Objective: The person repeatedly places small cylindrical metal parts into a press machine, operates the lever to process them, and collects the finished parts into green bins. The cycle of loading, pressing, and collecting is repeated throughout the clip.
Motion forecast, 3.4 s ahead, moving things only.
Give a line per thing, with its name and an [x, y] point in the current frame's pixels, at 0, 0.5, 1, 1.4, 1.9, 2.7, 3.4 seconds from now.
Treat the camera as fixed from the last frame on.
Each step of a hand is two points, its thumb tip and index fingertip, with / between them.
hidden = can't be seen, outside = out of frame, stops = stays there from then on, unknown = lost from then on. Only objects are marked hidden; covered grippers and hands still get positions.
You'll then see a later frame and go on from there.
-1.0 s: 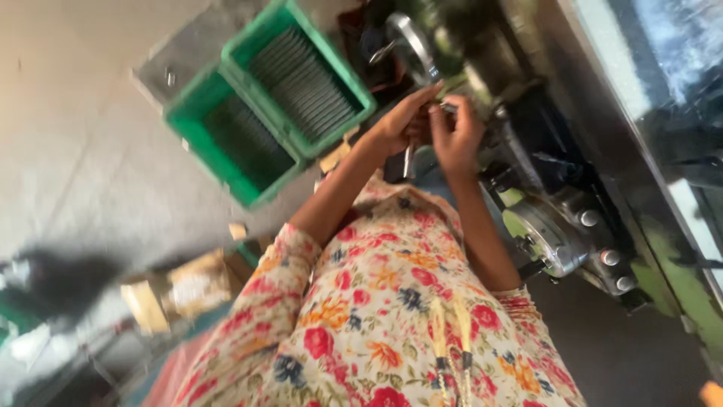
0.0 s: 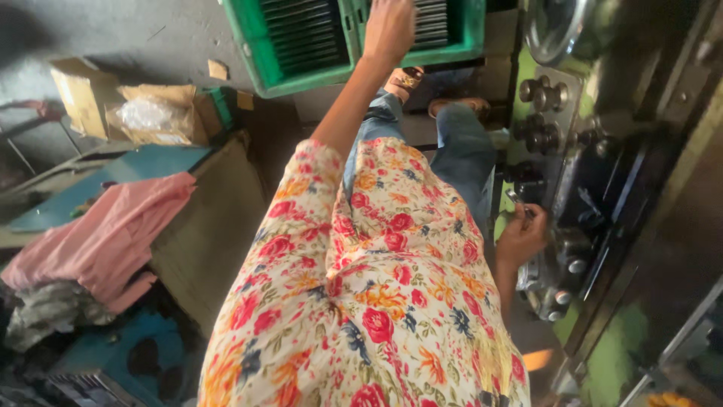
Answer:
cylindrical steel rod: hidden hidden hidden [563, 126] [542, 127] [473, 90] [452, 115]
small metal clamp: [517, 201] [525, 224] [499, 210] [587, 137] [550, 153] [523, 143] [501, 134]
right hand: [519, 205]/[523, 208] [527, 226]/[532, 226] [501, 206]/[506, 208] [585, 137]/[586, 139] [555, 157]/[543, 152] [524, 129]/[530, 124] [489, 142]/[499, 134]

